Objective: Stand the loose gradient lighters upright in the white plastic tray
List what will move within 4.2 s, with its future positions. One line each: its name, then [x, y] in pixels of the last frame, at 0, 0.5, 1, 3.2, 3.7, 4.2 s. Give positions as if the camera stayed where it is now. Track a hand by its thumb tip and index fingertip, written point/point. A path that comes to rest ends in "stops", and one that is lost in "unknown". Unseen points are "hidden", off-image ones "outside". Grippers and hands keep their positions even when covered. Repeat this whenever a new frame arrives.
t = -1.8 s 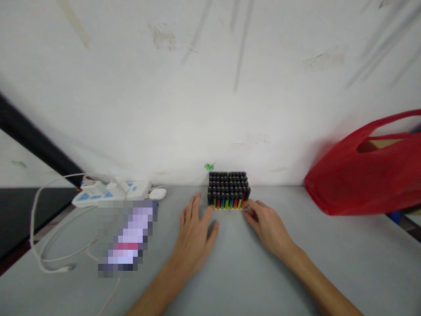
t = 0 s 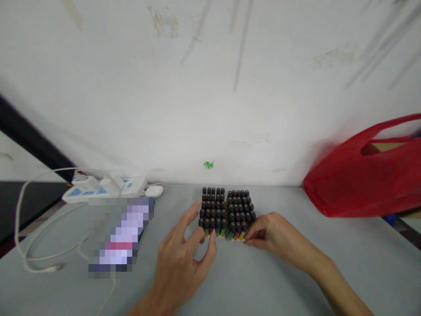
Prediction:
right hand: [248, 243]/[244, 248] [246, 236]/[244, 247] [247, 236]/[245, 246] [260, 200]/[255, 205] [255, 207]/[255, 186] [257, 205]/[244, 190]

